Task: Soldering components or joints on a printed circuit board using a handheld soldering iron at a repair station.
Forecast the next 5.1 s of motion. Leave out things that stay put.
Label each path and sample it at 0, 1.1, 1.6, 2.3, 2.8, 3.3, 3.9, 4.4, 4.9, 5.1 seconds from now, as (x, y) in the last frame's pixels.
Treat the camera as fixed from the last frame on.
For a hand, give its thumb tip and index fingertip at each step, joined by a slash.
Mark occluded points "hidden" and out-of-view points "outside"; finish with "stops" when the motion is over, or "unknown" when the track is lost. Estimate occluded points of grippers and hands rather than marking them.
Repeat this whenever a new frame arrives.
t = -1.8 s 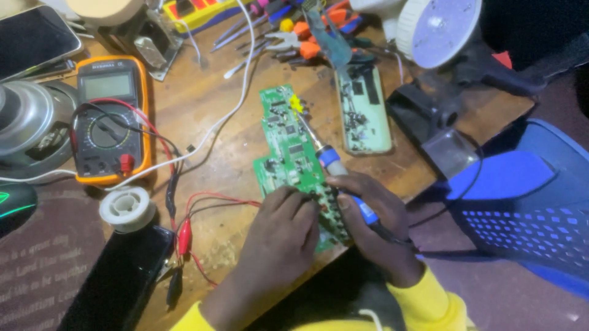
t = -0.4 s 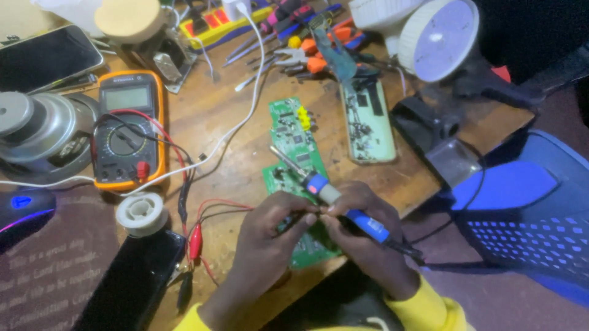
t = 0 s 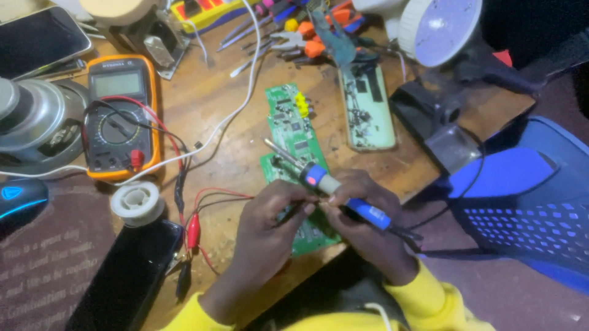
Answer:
blue and grey soldering iron: (329, 185) (365, 186) stops
left hand: (314, 204)/(313, 201) (320, 208)/(324, 207) (323, 212)/(324, 206) (328, 216)/(328, 209) (327, 212)/(332, 208) (323, 209)/(332, 196) (316, 205)/(326, 204) (320, 206)/(331, 200) (323, 213)/(331, 204) (321, 215)/(328, 213)
right hand: (323, 202)/(336, 205) (359, 235)/(369, 202) (349, 235)/(358, 203) (356, 234)/(362, 205) stops

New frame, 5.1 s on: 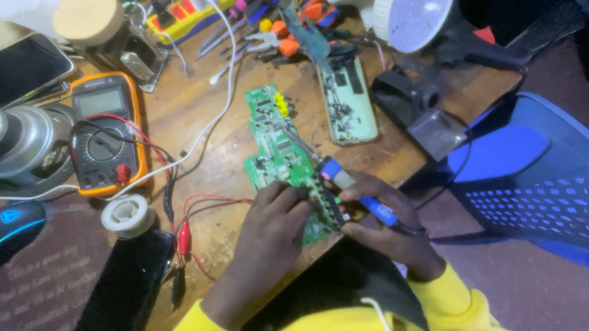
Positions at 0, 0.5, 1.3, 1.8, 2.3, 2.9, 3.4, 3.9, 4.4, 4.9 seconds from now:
left hand: (307, 213)/(314, 210) (306, 215)/(313, 201) (312, 211)/(309, 205) (316, 213)/(315, 202) (312, 213)/(315, 203) (299, 219)/(312, 199) (297, 220)/(309, 200) (311, 214)/(309, 201) (303, 215)/(311, 203) (300, 209)/(306, 203)

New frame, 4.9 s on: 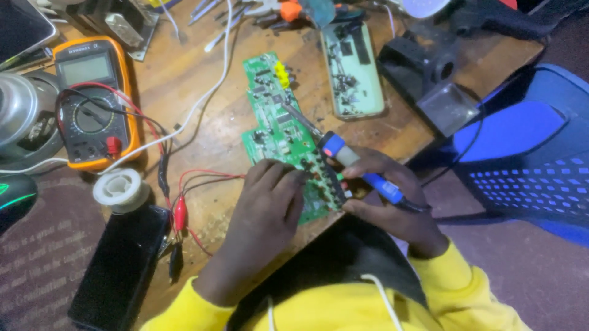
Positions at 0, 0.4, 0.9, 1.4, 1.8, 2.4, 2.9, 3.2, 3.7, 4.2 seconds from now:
left hand: (302, 185)/(307, 178) (305, 185)/(309, 181) (303, 186)/(312, 179) (304, 184)/(312, 178) (305, 182)/(312, 179) (307, 178)/(313, 181) (311, 178)/(314, 181) (309, 179)/(316, 181) (311, 182)/(314, 174) (321, 224)/(310, 176)

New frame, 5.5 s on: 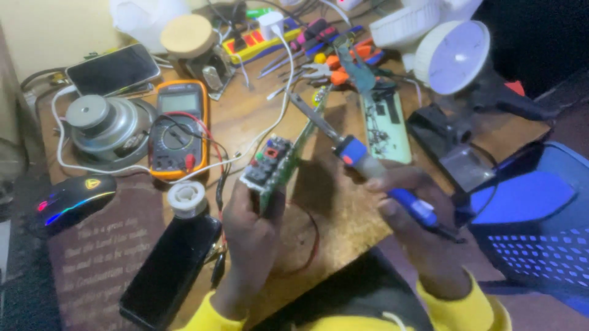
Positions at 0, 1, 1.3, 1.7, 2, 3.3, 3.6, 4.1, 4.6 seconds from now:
blue and grey soldering iron: (370, 167) (336, 197) (333, 202) (343, 193) (344, 185) stops
left hand: (279, 186)/(260, 164) (261, 183)/(254, 167) (260, 182)/(257, 171) (259, 179)/(260, 170) (261, 180)/(264, 178) (264, 182)/(264, 183) (268, 194)/(274, 187) (261, 180)/(260, 179) (262, 182)/(265, 179)
right hand: (385, 203)/(375, 185) (349, 204)/(338, 189) (341, 214)/(333, 200) (357, 196)/(340, 182) (362, 181)/(341, 173) (357, 178)/(336, 174) (357, 181)/(338, 175) (355, 180)/(336, 176) (360, 179)/(340, 175)

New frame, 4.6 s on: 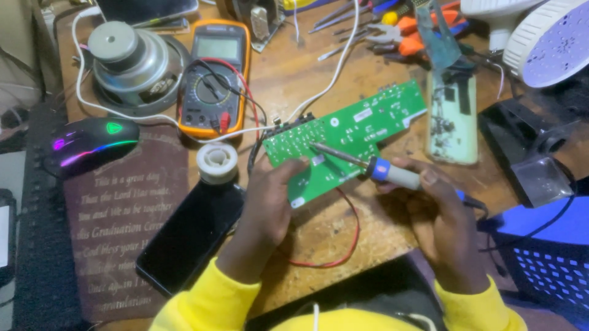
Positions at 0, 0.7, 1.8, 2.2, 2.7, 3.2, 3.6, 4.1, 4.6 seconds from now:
left hand: (306, 157)/(308, 154) (307, 167)/(316, 162) (306, 156)/(305, 154) (304, 156)/(305, 155) (304, 156)/(305, 155) (304, 155)/(302, 158) (306, 157)/(299, 160) (307, 155)/(298, 161) (308, 155)/(303, 157)

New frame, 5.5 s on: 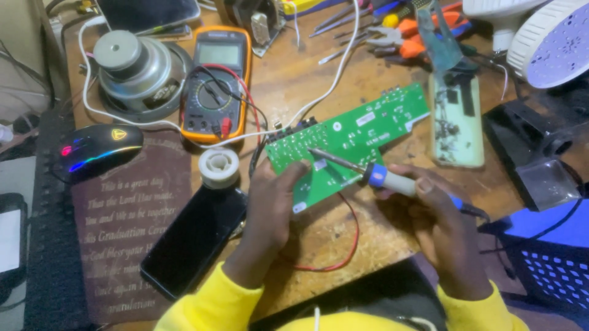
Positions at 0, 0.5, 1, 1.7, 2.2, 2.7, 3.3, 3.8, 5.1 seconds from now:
blue and grey soldering iron: (398, 183) (412, 176) (397, 181) (394, 182) (432, 163) (562, 175) (470, 191) (462, 185) (430, 171)
green circuit board with yellow jacks: (343, 144) (343, 144) (341, 144) (341, 145) (342, 143) (379, 162) (386, 179) (385, 177) (373, 151)
left hand: (305, 159)/(298, 167) (307, 161)/(302, 157) (313, 161)/(306, 151) (308, 163)/(299, 156) (311, 160)/(302, 146) (362, 248)/(356, 191) (352, 205)/(350, 169) (286, 131)/(278, 133) (371, 209)/(378, 199)
right hand: (421, 182)/(394, 170) (441, 174)/(408, 162) (421, 182)/(393, 169) (414, 182)/(394, 171) (462, 170)/(435, 149) outside/(579, 173) (508, 194)/(484, 192) (481, 207)/(465, 186) (400, 230)/(419, 182)

